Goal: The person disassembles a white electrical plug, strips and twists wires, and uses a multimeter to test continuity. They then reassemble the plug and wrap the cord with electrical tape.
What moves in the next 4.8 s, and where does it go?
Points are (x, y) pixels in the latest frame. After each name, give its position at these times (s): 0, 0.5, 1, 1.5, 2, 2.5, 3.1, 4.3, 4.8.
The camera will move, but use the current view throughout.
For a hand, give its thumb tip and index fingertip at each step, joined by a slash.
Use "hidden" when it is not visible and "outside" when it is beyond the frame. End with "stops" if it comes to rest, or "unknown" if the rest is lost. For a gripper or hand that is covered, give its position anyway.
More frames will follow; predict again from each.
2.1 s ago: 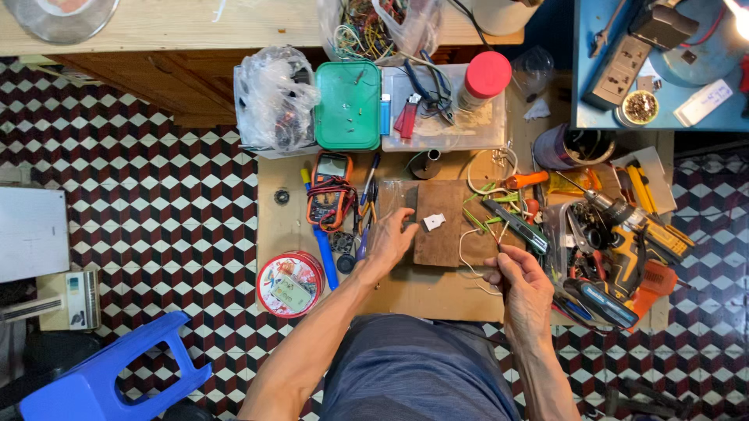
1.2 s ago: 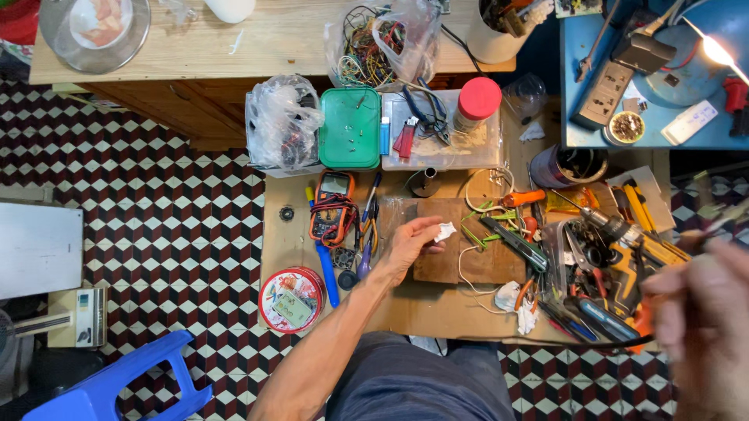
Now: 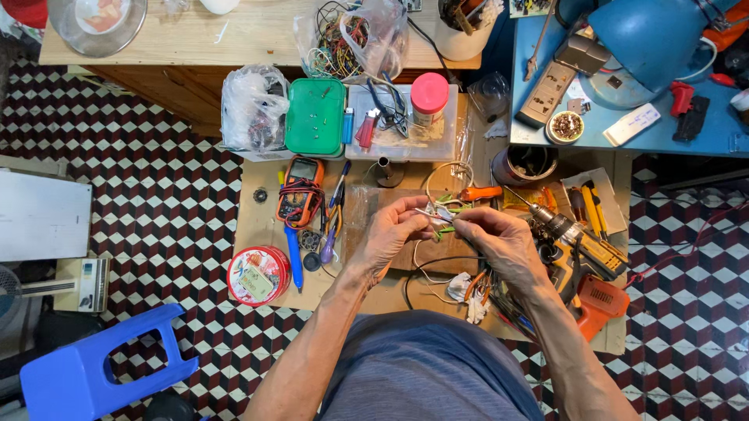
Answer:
small white plug piece: (440, 214) (437, 210) (436, 210) (445, 222) (443, 221) (443, 222) (442, 227) stops
black power cord: (435, 262) (432, 267) (426, 271) (443, 273) (446, 271) (446, 274) (443, 280) (437, 279) (419, 287)
left hand: (424, 218)/(429, 202) (431, 219)/(436, 200) (432, 215)/(437, 207) (445, 232)/(447, 219) (438, 226)/(444, 216) (435, 233)/(444, 223) (436, 239)/(440, 229) stops
right hand: (461, 227)/(455, 220) (454, 226)/(448, 215) (443, 231)/(437, 227) (459, 204)/(454, 199) (462, 221)/(457, 215) (461, 218)/(458, 215) (462, 222)/(460, 222) (450, 218)/(449, 218) (449, 217)/(447, 217)

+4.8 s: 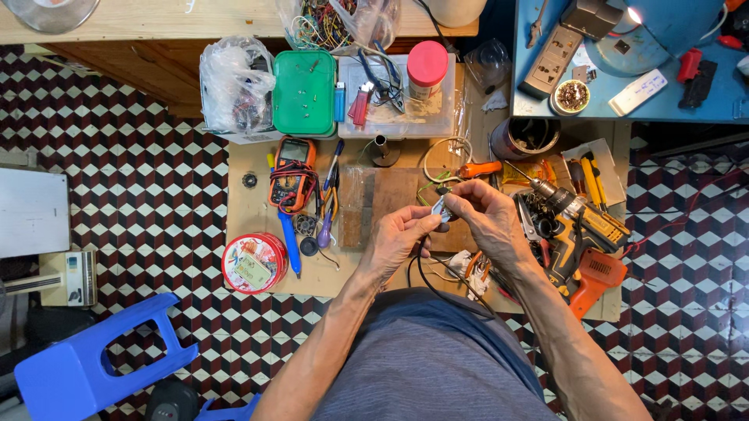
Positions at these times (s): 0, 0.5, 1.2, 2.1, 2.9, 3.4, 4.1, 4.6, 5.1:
small white plug piece: (442, 209) (442, 208) (440, 210) (441, 212) (439, 216) (433, 210) (408, 216) (453, 220) (453, 220)
black power cord: (423, 271) (420, 277) (423, 277) (424, 274) (423, 275) (427, 271) (429, 238) (440, 221) (464, 222)
green-handled utility knife: hidden hidden hidden hidden hidden hidden (463, 219) (520, 220) (514, 200)
left hand: (434, 218)/(438, 212) (434, 216)/(436, 214) (432, 215)/(431, 214) (426, 215)/(436, 215) (428, 219)/(433, 220) (423, 215)/(429, 215) (407, 204)/(403, 196) (460, 181)/(460, 179) (483, 180)/(481, 173)
right hand: (451, 197)/(449, 197) (457, 194)/(452, 191) (454, 201)/(449, 196) (456, 197)/(449, 197) (453, 202)/(447, 199) (450, 196)/(443, 191) (479, 230)/(482, 217) (506, 236)/(507, 206) (501, 195)/(505, 162)

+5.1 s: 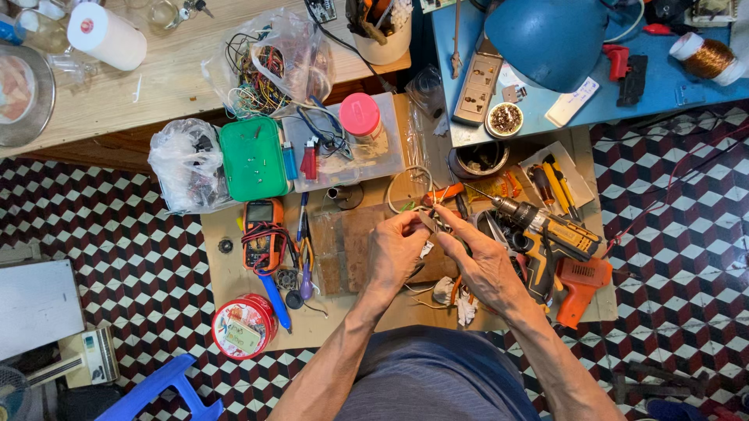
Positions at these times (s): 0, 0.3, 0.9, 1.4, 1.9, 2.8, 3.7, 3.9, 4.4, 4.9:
black power cord: (417, 269) (419, 267) (420, 270) (423, 290) stops
green-handled utility knife: (456, 243) (452, 244) (456, 259) (453, 253) (473, 250) (461, 264) (457, 262) (460, 263) (465, 272) (467, 274)
left hand: (427, 225)/(426, 215) (428, 224)/(428, 217) (430, 225)/(432, 215) (433, 227)/(432, 219) (442, 228)/(440, 222) (440, 230)/(438, 221) (435, 233)/(435, 226) (437, 235)/(437, 227) (440, 234)/(443, 227) (439, 233)/(446, 226)
right hand: (441, 242)/(442, 206) (446, 241)/(442, 207) (446, 239)/(437, 213) (447, 238)/(439, 216) (473, 241)/(469, 213) (454, 244)/(448, 220) (447, 252)/(443, 225) (451, 249)/(444, 226) (458, 239)/(449, 222) (452, 250)/(448, 221)

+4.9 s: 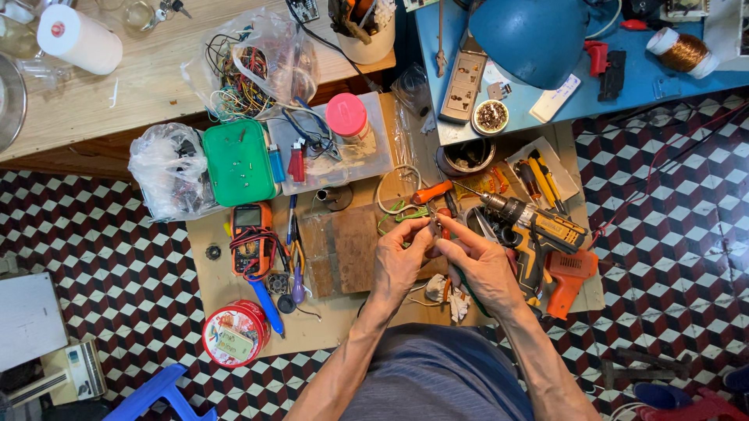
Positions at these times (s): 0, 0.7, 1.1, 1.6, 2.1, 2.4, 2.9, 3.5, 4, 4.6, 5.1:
black power cord: (417, 287) (418, 287) (416, 286) (418, 285) (426, 238) (358, 314) (423, 246) (428, 266) (407, 268) (414, 225) (424, 228)
green-handled utility knife: (459, 269) (451, 265) (461, 270) (461, 275) (452, 264) (453, 267) (472, 264) (469, 259) (439, 274) (447, 254) (452, 250)
left hand: (429, 228)/(437, 221) (429, 232)/(429, 221) (430, 234)/(431, 226) (431, 232)/(434, 230) (431, 235)/(430, 229) (435, 236)/(432, 228) (428, 241)/(432, 229) (427, 231)/(423, 225) (389, 205)/(397, 206) (397, 227)/(401, 218) (408, 237)/(417, 233)
right hand: (443, 245)/(439, 216) (441, 244)/(434, 224) (452, 239)/(439, 223) (442, 251)/(436, 223) (444, 247)/(439, 225) (446, 241)/(445, 221) (459, 214)/(452, 228) (462, 214)/(447, 205) (432, 228)/(424, 214) (435, 212)/(438, 211) (443, 209)/(446, 204)

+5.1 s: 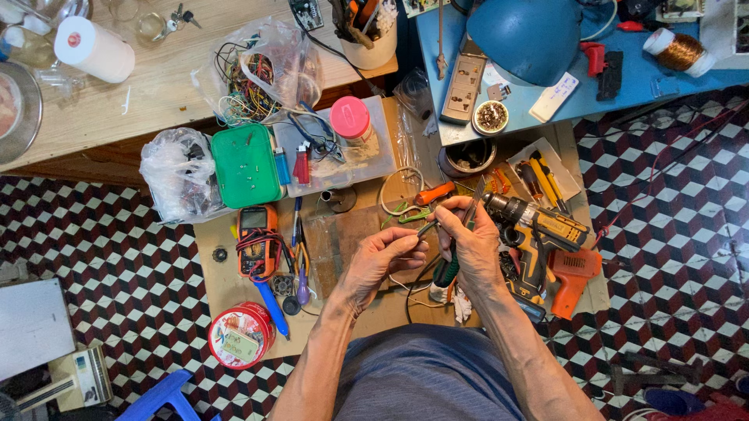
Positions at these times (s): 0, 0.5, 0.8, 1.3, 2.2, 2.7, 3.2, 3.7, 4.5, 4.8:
small white plug piece: (417, 248) (417, 248) (417, 248) (417, 248) (417, 248) (417, 248) (417, 248) (417, 248) (407, 230) (409, 224)
black power cord: (425, 230) (433, 244) (421, 233) (421, 234) (447, 286) (428, 246) (421, 266) (407, 279) (428, 235) (424, 244)
green-handled utility knife: (453, 251) (462, 236) (458, 239) (470, 277) (469, 277) (464, 243) (462, 261) (450, 270) (428, 286) (428, 286)
left hand: (410, 239)/(419, 236) (434, 224)/(438, 223) (436, 225)/(438, 221) (439, 225)/(438, 222) (449, 233)/(447, 228) (441, 240)/(441, 235) (401, 242)/(403, 234) (375, 215)/(386, 212) (409, 234)/(401, 221) (409, 230)/(408, 206)
right hand: (444, 212)/(446, 207) (460, 223)/(463, 194) (451, 246)/(449, 212) (460, 242)/(449, 218) (459, 240)/(452, 220) (474, 256)/(468, 230) (466, 229)/(477, 210) (427, 231)/(424, 221) (432, 237)/(426, 235) (429, 244)/(424, 245)

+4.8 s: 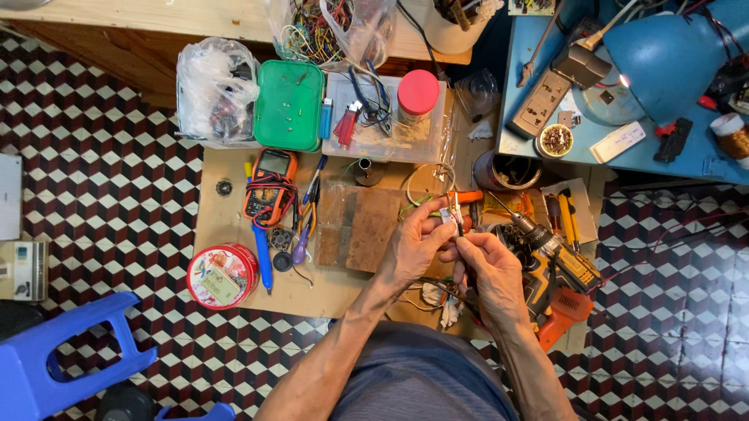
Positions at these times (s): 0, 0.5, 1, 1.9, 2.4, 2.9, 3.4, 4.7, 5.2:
small white plug piece: (448, 216) (459, 229) (451, 225) (450, 229) (452, 231) (448, 231) (453, 248) (328, 235) (276, 193)
black power cord: (460, 241) (460, 247) (455, 251) (458, 250) (437, 286) (435, 286) (463, 304) (355, 258) (321, 292)
left hand: (451, 222)/(452, 199) (448, 224)/(461, 205) (435, 210)/(448, 209) (440, 221)/(451, 216) (433, 219)/(449, 219) (452, 235)/(452, 227) (453, 248)/(457, 239) (317, 227)/(322, 223) (259, 181)/(272, 184)
right hand: (466, 242)/(458, 242) (462, 256)/(458, 257) (461, 249)/(449, 248) (462, 240)/(461, 246) (462, 241)/(462, 238) (461, 247)/(460, 242) (474, 233)/(466, 225) (333, 208)/(328, 209) (292, 212)/(300, 226)

